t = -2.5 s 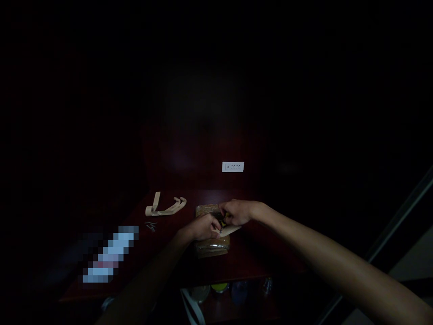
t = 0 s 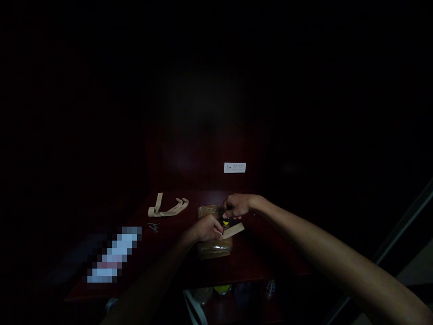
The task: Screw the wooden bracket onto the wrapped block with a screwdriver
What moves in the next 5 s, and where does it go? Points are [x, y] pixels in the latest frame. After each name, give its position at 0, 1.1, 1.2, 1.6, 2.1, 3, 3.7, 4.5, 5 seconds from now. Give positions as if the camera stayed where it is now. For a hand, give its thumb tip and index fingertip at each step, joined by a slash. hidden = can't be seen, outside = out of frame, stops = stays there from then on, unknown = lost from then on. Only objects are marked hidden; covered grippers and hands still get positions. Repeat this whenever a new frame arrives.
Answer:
right hand: [224, 220]/[228, 219] [226, 222]/[227, 218] [225, 222]/[227, 218] [226, 227]/[226, 219] [223, 224]/[228, 217] [227, 226]/[229, 221] [229, 226]/[228, 219] [230, 228]/[226, 219] [227, 222]/[228, 218]

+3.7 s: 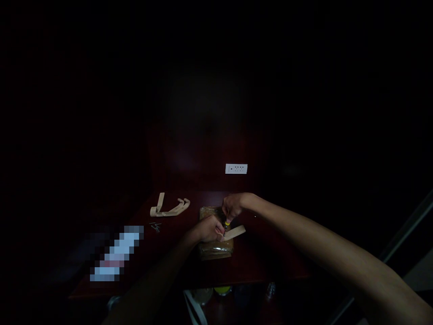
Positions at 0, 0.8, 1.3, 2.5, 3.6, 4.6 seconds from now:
left hand: [223, 241]/[225, 237] [224, 241]/[225, 236] [224, 241]/[225, 235] [223, 241]/[224, 234] [224, 240]/[224, 234] [222, 232]/[224, 235]
right hand: [230, 227]/[229, 220] [231, 229]/[227, 220] [228, 223]/[229, 219] [223, 211]/[226, 211] [222, 208]/[225, 204] [223, 210]/[226, 209]

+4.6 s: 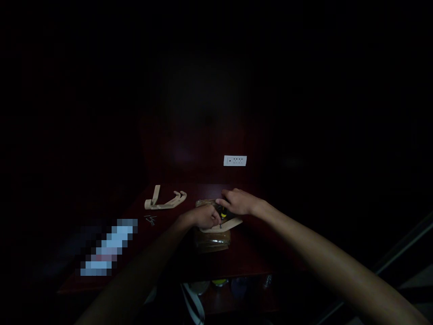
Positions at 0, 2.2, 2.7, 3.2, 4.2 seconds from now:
yellow and black screwdriver: [224, 210] [248, 211] [248, 214] hidden [236, 213]
right hand: [220, 203]/[224, 202] [254, 202]/[251, 208] [254, 204]/[252, 211] unknown

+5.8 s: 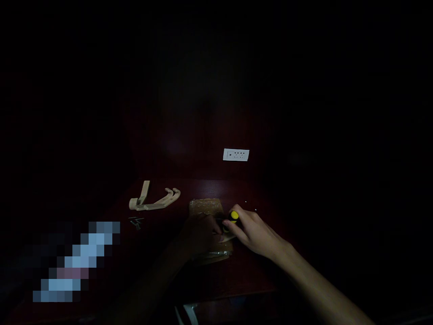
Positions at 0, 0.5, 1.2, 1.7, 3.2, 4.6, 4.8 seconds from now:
yellow and black screwdriver: [231, 218] [230, 215] [223, 218] [223, 222] stops
left hand: [222, 234]/[220, 229] [221, 237]/[221, 237] [221, 237]/[222, 238] [221, 238]/[223, 238] [221, 238]/[222, 238] [221, 239]/[222, 240] [221, 243]/[222, 240]
right hand: [227, 225]/[231, 224] [226, 223]/[228, 216] [228, 235]/[226, 227] [232, 242]/[234, 233] [226, 236]/[230, 229] [225, 229]/[221, 222] [226, 229]/[222, 221]

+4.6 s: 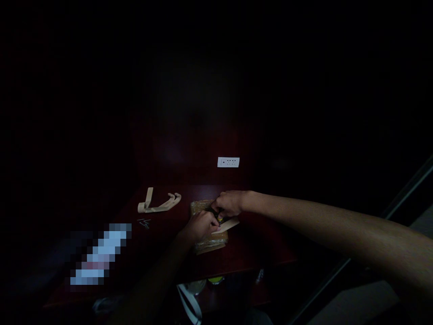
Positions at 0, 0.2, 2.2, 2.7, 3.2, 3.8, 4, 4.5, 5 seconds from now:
right hand: [222, 218]/[218, 215] [222, 219]/[219, 214] [223, 219]/[227, 216] [223, 220]/[221, 216] [217, 216]/[227, 218] [223, 219]/[228, 216] [225, 223]/[227, 215] stops

